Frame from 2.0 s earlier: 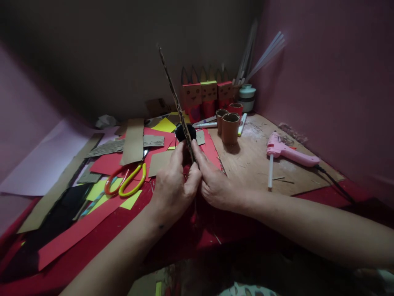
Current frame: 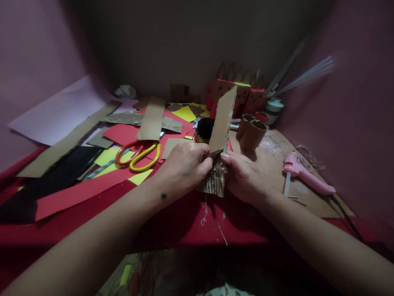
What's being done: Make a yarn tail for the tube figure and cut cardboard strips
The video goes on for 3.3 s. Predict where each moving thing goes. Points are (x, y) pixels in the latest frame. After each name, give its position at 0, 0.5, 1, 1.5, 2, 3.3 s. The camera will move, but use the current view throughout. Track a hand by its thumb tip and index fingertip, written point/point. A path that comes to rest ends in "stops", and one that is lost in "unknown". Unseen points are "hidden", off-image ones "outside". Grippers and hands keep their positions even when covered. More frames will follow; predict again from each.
brown corrugated cardboard strip: (220, 140) (223, 132) (217, 137) (215, 139) (215, 140) (232, 130)
left hand: (209, 158)/(208, 171) (209, 163)/(210, 160) (206, 165)/(212, 163) (208, 163)/(214, 166) unknown
right hand: (220, 165)/(212, 166) (218, 161)/(209, 164) (216, 162)/(203, 160) (217, 161)/(202, 156) (217, 163)/(203, 154) (224, 155)/(230, 161)

